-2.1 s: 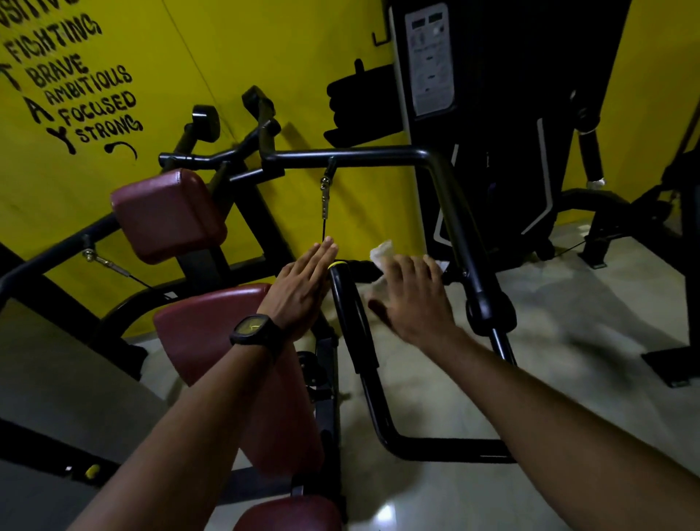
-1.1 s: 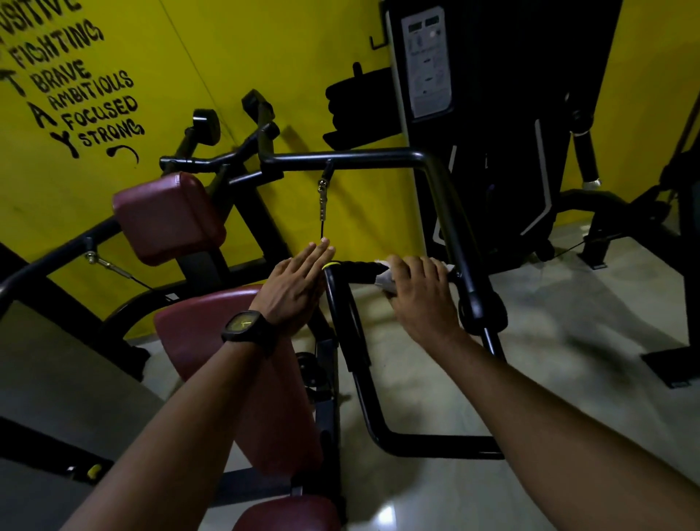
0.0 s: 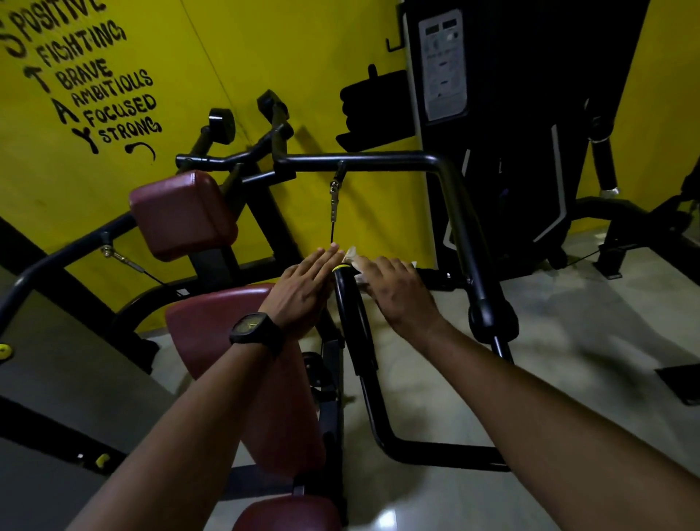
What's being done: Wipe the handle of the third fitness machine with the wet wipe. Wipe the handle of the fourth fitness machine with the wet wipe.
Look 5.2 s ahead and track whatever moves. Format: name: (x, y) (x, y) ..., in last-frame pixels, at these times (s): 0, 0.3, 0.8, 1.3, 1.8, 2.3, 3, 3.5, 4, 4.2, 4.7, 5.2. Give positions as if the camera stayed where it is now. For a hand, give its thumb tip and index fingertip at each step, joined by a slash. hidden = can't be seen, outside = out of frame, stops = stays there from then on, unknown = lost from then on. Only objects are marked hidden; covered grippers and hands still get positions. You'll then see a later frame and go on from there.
white wet wipe: (354, 262) (373, 246) (327, 251) (159, 360) outside outside outside outside outside outside outside outside
left hand: (333, 279)/(341, 248) (325, 279)/(332, 255) (305, 258)/(314, 260) (149, 388)/(153, 378) outside outside outside outside outside outside outside outside
right hand: (359, 280)/(359, 257) (379, 250)/(384, 238) (336, 256)/(330, 234) (164, 385)/(178, 372) outside outside outside outside outside outside outside outside

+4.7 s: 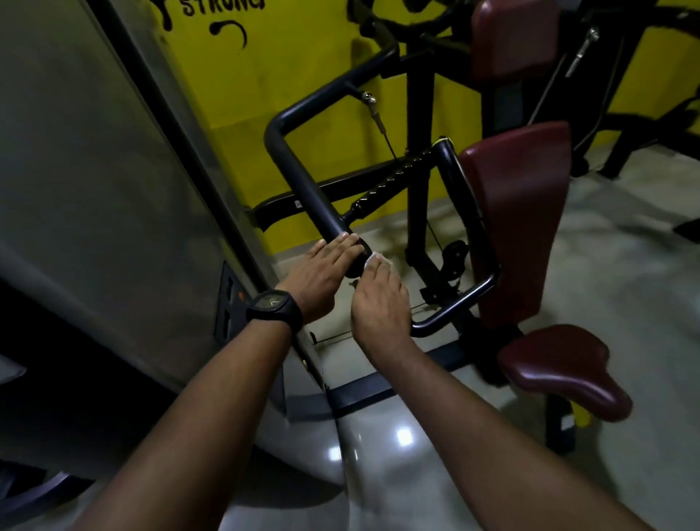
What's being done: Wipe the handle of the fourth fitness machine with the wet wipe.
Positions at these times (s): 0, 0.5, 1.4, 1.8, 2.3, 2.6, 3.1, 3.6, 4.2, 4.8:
white wet wipe: (370, 263) (376, 268) (386, 278) (389, 274) (389, 272) (362, 307) (362, 304) (402, 284) hidden hidden
left hand: (321, 277)/(360, 237) (326, 288)/(360, 237) (335, 294)/(360, 237) (342, 293)/(361, 237) (335, 289)/(360, 236) (333, 286)/(360, 236) (340, 285)/(362, 236) (336, 287)/(359, 237) stops
right hand: (361, 291)/(383, 251) (365, 295)/(383, 266) (363, 308)/(382, 270) (360, 300)/(381, 264) (371, 310)/(383, 265) (368, 292)/(378, 280) (368, 280)/(378, 287) (375, 334)/(386, 281) (376, 313)/(395, 290) (382, 329)/(394, 281)

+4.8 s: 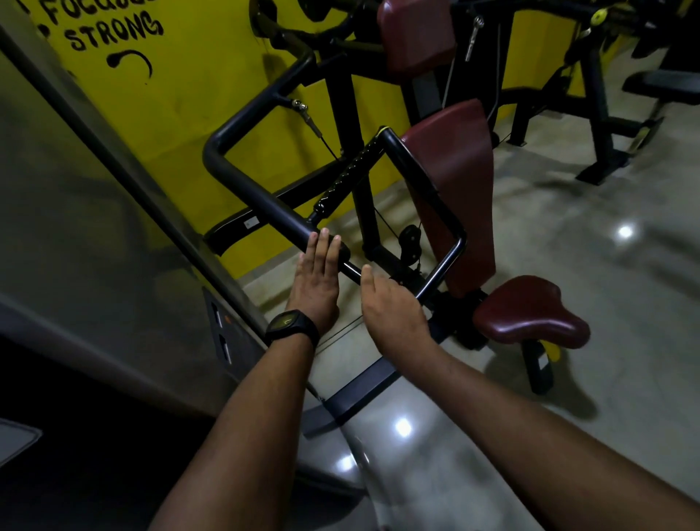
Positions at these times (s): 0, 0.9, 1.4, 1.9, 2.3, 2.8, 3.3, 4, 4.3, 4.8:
white wet wipe: hidden (398, 285) (395, 283) (391, 281) (389, 322) (417, 281) (410, 285) (412, 283) (413, 282) (427, 267)
left hand: (318, 292)/(332, 234) (318, 293)/(332, 235) (323, 297)/(331, 236) (348, 298)/(334, 239) (349, 302)/(341, 242) (360, 323)/(350, 258) (368, 324)/(356, 260) (372, 319)/(355, 261) (373, 329)/(356, 262) (378, 327)/(358, 263)
right hand: (374, 316)/(374, 267) (395, 327)/(384, 281) (388, 309)/(387, 273) (401, 320)/(388, 293) (394, 311)/(395, 282) (419, 312)/(405, 284) (388, 315)/(406, 294) (381, 304)/(406, 297) (399, 340)/(409, 289) (402, 319)/(413, 287)

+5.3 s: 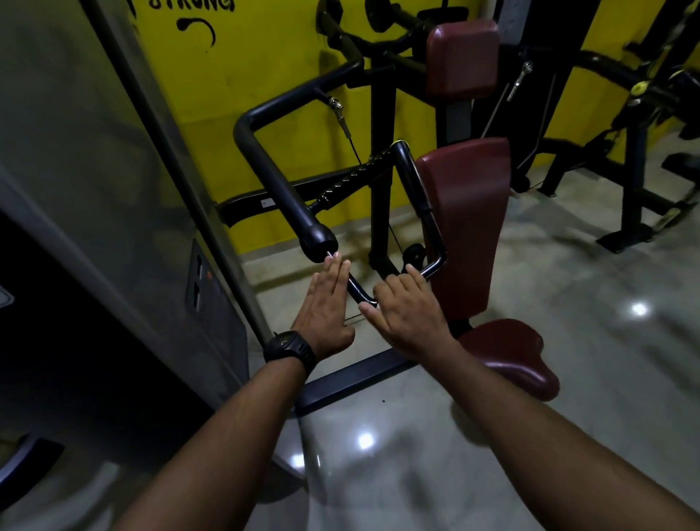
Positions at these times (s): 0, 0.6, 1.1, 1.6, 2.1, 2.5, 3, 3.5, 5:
white wet wipe: (396, 279) (388, 283) (392, 283) (396, 284) (399, 285) hidden hidden hidden (429, 259)
left hand: (346, 322)/(344, 258) (345, 325)/(346, 259) (343, 324)/(347, 260) (344, 325)/(348, 260) (351, 328)/(349, 262) (358, 333)/(354, 266) (361, 335)/(356, 268) (365, 335)/(356, 269) (383, 335)/(369, 272)
right hand: (366, 300)/(383, 296) (383, 322)/(388, 284) (390, 295)/(392, 292) (385, 308)/(392, 290) (402, 290)/(403, 265) (394, 285)/(399, 288) (400, 290)/(396, 281) (397, 305)/(401, 270) (430, 290)/(430, 266)

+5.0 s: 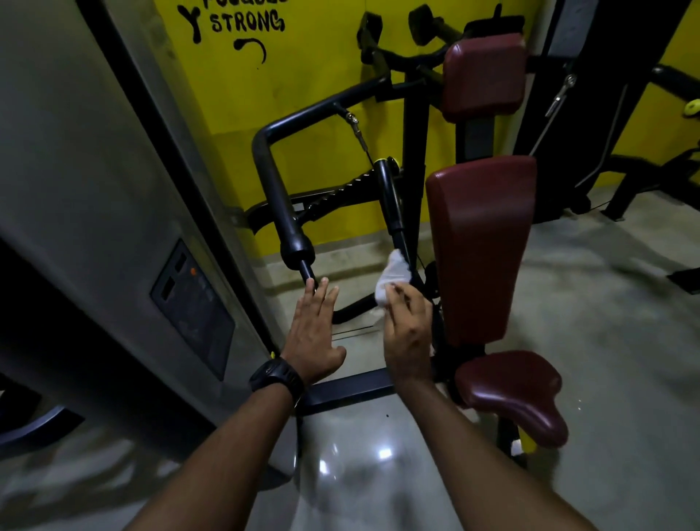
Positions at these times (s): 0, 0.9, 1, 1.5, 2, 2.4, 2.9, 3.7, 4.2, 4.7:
white wet wipe: (393, 277) (414, 254) (407, 254) (391, 252) (412, 242) (415, 240) (385, 234) (396, 274) (406, 281) (393, 273)
right hand: (391, 308)/(392, 285) (383, 259)/(410, 249) (386, 256)/(410, 250) (384, 247)/(411, 247) (365, 260)/(410, 237) (364, 253)/(409, 234) (365, 271)/(394, 232) (363, 299)/(399, 273) (356, 286)/(408, 272) (352, 294)/(398, 274)

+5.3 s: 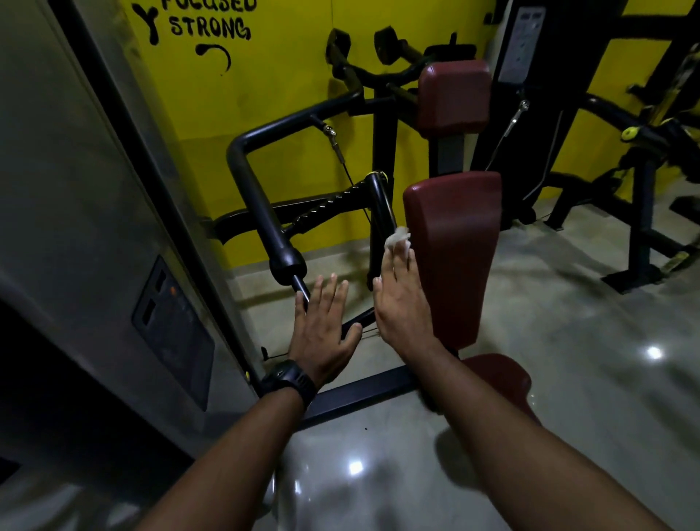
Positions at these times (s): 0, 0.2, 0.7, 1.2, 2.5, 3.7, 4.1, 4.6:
white wet wipe: (398, 241) (397, 220) (387, 199) hidden (376, 185) (375, 232) (391, 222) (369, 221)
left hand: (359, 320)/(344, 278) (365, 314)/(349, 271) (371, 300)/(352, 258) (362, 300)/(348, 253) (357, 293)/(343, 248) (340, 294)/(300, 252) stops
right hand: (378, 277)/(394, 247) (379, 264)/(393, 230) (382, 238)/(384, 195) (373, 211)/(390, 184) (369, 198)/(382, 179) (379, 217)/(388, 221) (372, 240)/(399, 209) (377, 216)/(394, 188)

